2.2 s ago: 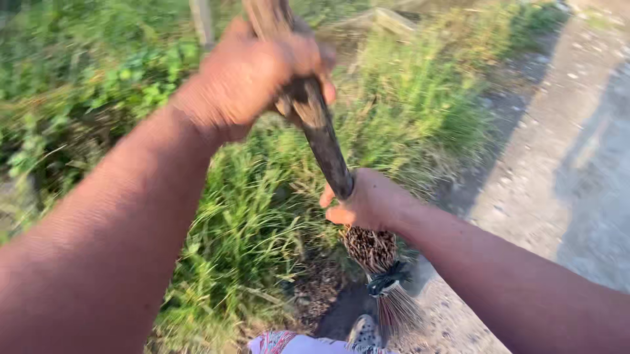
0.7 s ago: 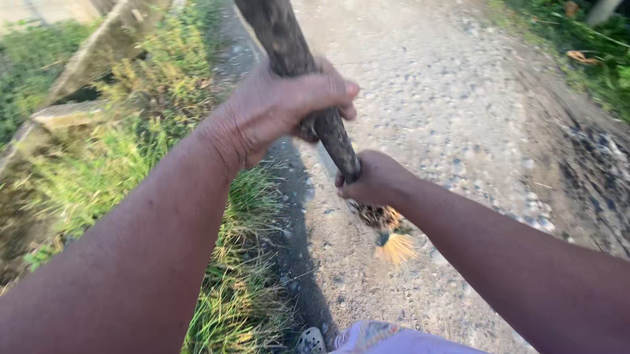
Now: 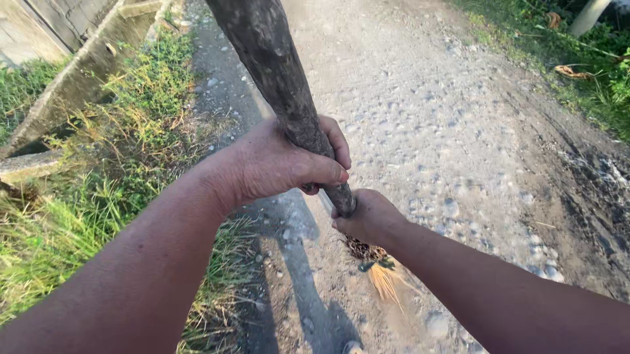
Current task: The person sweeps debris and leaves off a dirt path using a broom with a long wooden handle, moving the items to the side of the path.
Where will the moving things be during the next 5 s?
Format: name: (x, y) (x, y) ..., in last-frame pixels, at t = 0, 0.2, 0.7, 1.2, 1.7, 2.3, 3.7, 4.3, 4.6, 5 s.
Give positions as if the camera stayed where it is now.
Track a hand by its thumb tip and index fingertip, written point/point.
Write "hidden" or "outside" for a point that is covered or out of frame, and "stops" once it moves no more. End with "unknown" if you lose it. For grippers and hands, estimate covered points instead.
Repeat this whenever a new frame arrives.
stick broom with long wooden handle: (341, 197) (377, 146) (404, 154) (349, 23) (391, 60) outside outside outside outside outside
left hand: (342, 180)/(345, 171) (381, 111)/(387, 101) (407, 106)/(407, 108) outside (390, 16)/(391, 18) outside outside outside outside outside
right hand: (334, 226)/(337, 220) (365, 180)/(370, 175) (397, 202)/(396, 197) (347, 62)/(348, 60) (389, 102)/(390, 101) (415, 16)/(418, 15) outside outside outside outside

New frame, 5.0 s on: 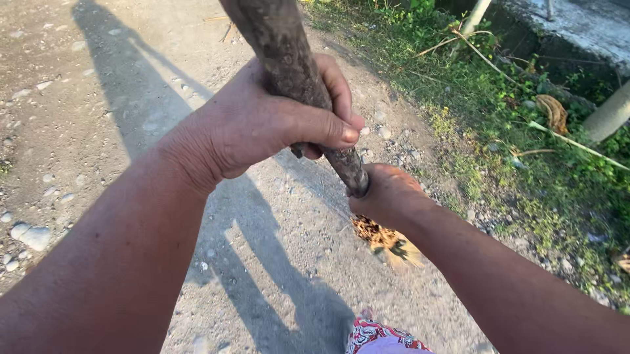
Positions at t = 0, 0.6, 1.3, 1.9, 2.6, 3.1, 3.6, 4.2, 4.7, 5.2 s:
stick broom with long wooden handle: (352, 175) (268, 32) outside outside outside outside outside outside outside outside
clump of dry leaves and wrappers: hidden (249, 20) (249, 20) (249, 20) (249, 20) (249, 20) outside outside outside outside
left hand: (346, 141)/(340, 128) outside outside outside outside outside outside outside outside outside
right hand: (353, 207)/(358, 196) (277, 70)/(278, 68) (210, 3)/(210, 4) outside outside outside outside outside outside outside

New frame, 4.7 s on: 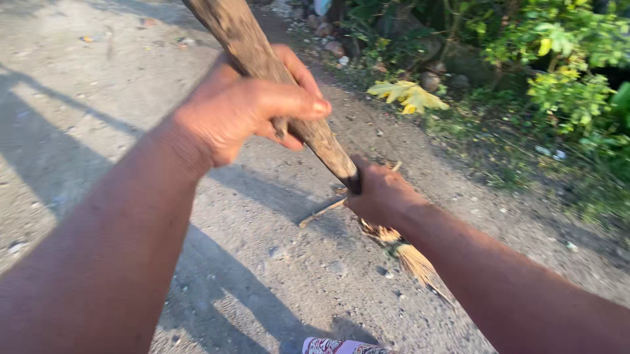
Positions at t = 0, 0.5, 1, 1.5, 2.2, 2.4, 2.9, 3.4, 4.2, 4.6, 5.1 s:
stick broom with long wooden handle: (346, 172) (367, 165) (406, 115) (397, 144) (460, 160) (422, 135) (367, 31) (346, 62) (344, 63) (318, 31) (291, 44)
long tan stalk: (337, 206) (337, 206) (371, 160) (404, 149) (347, 161) (346, 146) (343, 102) (287, 215) stops
clump of dry leaves and wrappers: (395, 184) (408, 158) (422, 144) (435, 130) (429, 114) (428, 111) (377, 56) (359, 49) (352, 46) (347, 43) (341, 39)
small pink and white plastic cup: hidden hidden hidden hidden hidden (432, 118) (399, 79) (370, 46) (344, 127) stops
thin bent twig: hidden hidden hidden hidden hidden (465, 129) (427, 86) (395, 50) (359, 122) stops
left hand: (322, 108)/(316, 101) (384, 131)/(377, 125) (419, 55)/(426, 42) (426, 109)/(425, 108) (474, 108)/(474, 114) (440, 95)/(439, 95) outside (360, 19)/(359, 17) (358, 28)/(354, 25) outside (303, 0)/outside
right hand: (347, 196)/(352, 173) (363, 197)/(356, 191) (394, 146)/(390, 136) (382, 177)/(378, 173) (445, 193)/(443, 189) (409, 171)/(406, 169) (358, 67)/(354, 63) (342, 101)/(339, 98) (344, 98)/(337, 95) (320, 70)/(318, 69) (291, 81)/(285, 77)

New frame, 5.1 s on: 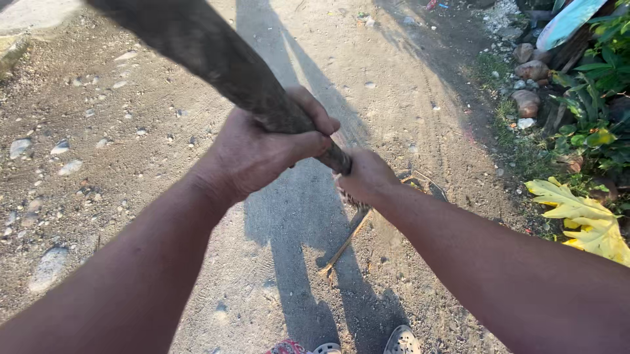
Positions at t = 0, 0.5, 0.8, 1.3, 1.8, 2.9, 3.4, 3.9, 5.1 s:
stick broom with long wooden handle: (337, 159) (319, 187) (331, 148) (389, 176) (365, 88) (313, 24) (333, 6) (393, 78) (400, 62)
clump of dry leaves and wrappers: (435, 188) (414, 185) (414, 185) (414, 185) hidden (344, 21) hidden hidden (402, 56)
left hand: (334, 145)/(334, 128) (318, 121)/(316, 110) (317, 116)/(322, 100) (399, 100)/(397, 94) (363, 20)/(368, 12) outside outside (379, 11)/(384, 18) (403, 6)/(406, 9)
right hand: (340, 184)/(338, 173) (314, 223)/(312, 207) (330, 173)/(334, 155) (374, 215)/(378, 206) (363, 129)/(362, 122) (320, 72)/(324, 69) (334, 49)/(337, 46) (388, 121)/(403, 123) (389, 106)/(395, 109)

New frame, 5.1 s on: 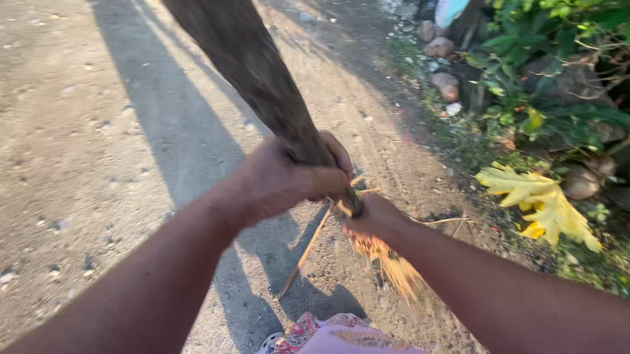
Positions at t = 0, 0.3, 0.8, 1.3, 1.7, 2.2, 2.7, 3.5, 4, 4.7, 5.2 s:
stick broom with long wooden handle: (348, 202) (361, 138) (438, 224) (371, 60) (440, 127) (406, 59) (530, 107) (437, 16) (448, 46) (571, 25) (619, 65)
large yellow leaf: (537, 201) (537, 201) (537, 201) (537, 201) (537, 201) (537, 201) (537, 201) (537, 201) (537, 201) (537, 201) (535, 186)
clump of dry leaves and wrappers: (349, 197) (373, 184) (340, 193) stops
small pink and white plastic cup: (422, 237) (422, 237) hidden hidden hidden hidden hidden (358, 91) (353, 95) (347, 100) (347, 100)
thin bent twig: (443, 220) (443, 220) (443, 220) hidden hidden hidden hidden (441, 48) hidden hidden hidden
left hand: (346, 189)/(349, 182) (356, 99)/(358, 87) (452, 203)/(450, 196) (378, 14)/(377, 9) (436, 81)/(437, 79) (419, 17)/(418, 12) (543, 81)/(540, 76) outside outside outside outside
right hand: (342, 228)/(350, 224) (348, 170)/(353, 164) (425, 253)/(432, 249) (363, 103)/(370, 97) (436, 174)/(436, 168) (395, 99)/(396, 96) (521, 144)/(522, 140) (420, 60)/(420, 54) (427, 92)/(424, 89) (548, 75)/(551, 71) (578, 101)/(579, 98)

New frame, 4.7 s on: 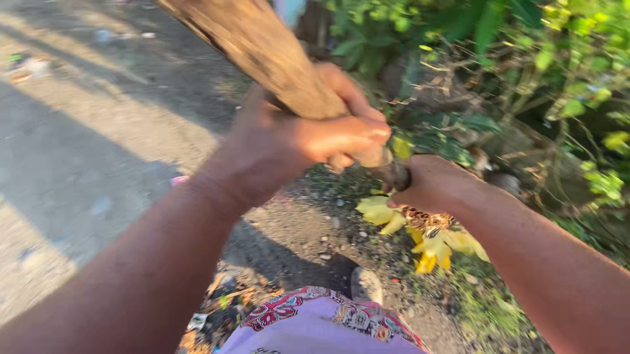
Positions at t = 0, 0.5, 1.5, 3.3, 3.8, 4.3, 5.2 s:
stick broom with long wooden handle: (389, 171) (471, 152) (288, 275) outside outside outside outside
large yellow leaf: (425, 233) (429, 224) (391, 239) (174, 275) outside stops
left hand: (367, 134)/(361, 123) (547, 127)/(523, 128) outside/(305, 325) unknown
right hand: (387, 207)/(391, 190) (437, 182)/(438, 167) (283, 292)/(274, 243) outside/(103, 331) outside outside outside

